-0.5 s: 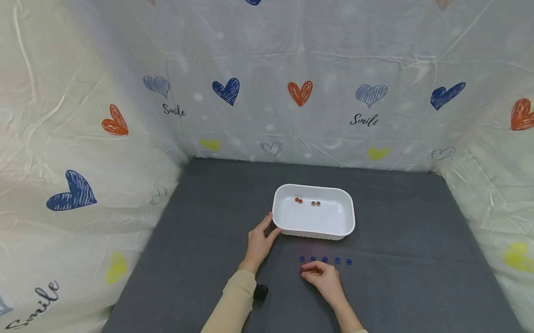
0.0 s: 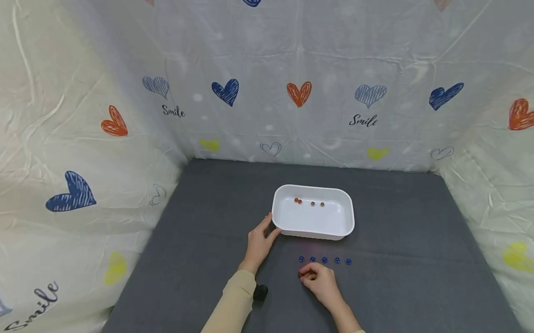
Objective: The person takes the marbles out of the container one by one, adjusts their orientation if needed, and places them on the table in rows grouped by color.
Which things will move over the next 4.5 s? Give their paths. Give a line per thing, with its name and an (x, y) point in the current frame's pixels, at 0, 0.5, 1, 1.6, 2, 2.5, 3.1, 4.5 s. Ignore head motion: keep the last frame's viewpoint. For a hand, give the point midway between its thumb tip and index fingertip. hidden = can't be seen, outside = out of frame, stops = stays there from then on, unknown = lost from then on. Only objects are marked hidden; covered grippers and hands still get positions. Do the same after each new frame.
red marble: (322, 204) (322, 204) (322, 204) (322, 204) (323, 203) (322, 204) (322, 204) (316, 268)
right hand: (283, 272) (290, 264) (314, 217) (306, 199) (306, 205) (305, 205) (305, 206) (298, 264)

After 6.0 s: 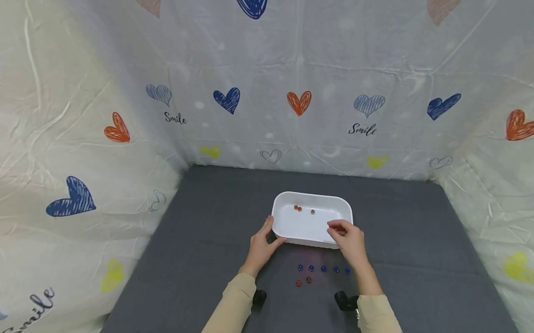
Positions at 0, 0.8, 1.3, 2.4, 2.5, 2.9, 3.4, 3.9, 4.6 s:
dark red marble: (313, 212) (313, 212) (313, 212) (312, 212) (312, 211) (313, 212) (319, 215) (321, 256) (323, 281)
right hand: (310, 225) (300, 202) (297, 208) (295, 212) (295, 212) (296, 213) (301, 213) (302, 252) (306, 278)

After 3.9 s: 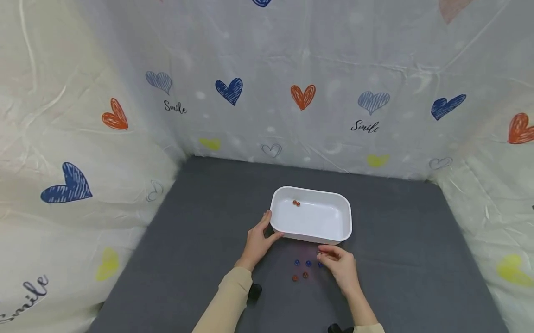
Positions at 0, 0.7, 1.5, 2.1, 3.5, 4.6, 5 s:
dark red marble: (320, 253) (320, 277) stops
red marble: (298, 204) (298, 204) (298, 204) (298, 204) (299, 205) (313, 198) (337, 223)
right hand: (301, 248) (303, 274) (304, 268) (304, 209) (281, 204) (295, 196) (319, 219)

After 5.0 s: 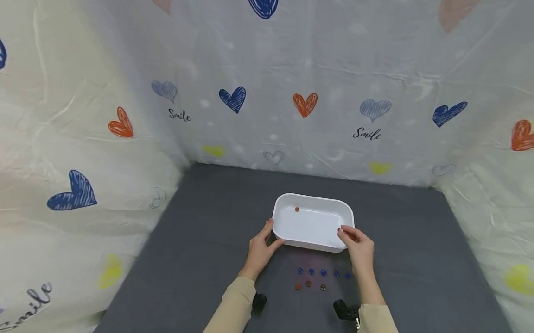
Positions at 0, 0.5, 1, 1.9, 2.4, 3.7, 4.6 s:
red marble: (340, 229) (344, 269) (338, 286) stops
right hand: (322, 226) (326, 263) (319, 281) (325, 264) (311, 211) (281, 208) (280, 210)

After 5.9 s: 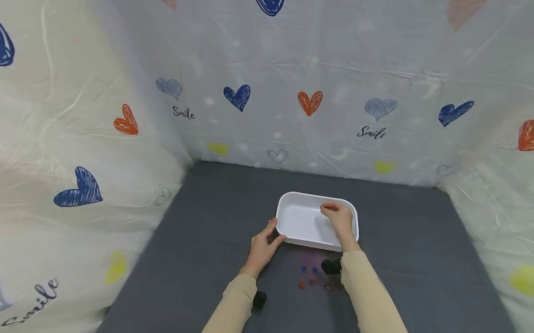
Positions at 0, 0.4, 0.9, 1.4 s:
red marble: (323, 207) (345, 222) (361, 257) (358, 285)
right hand: (304, 206) (326, 219) (341, 252) (337, 279)

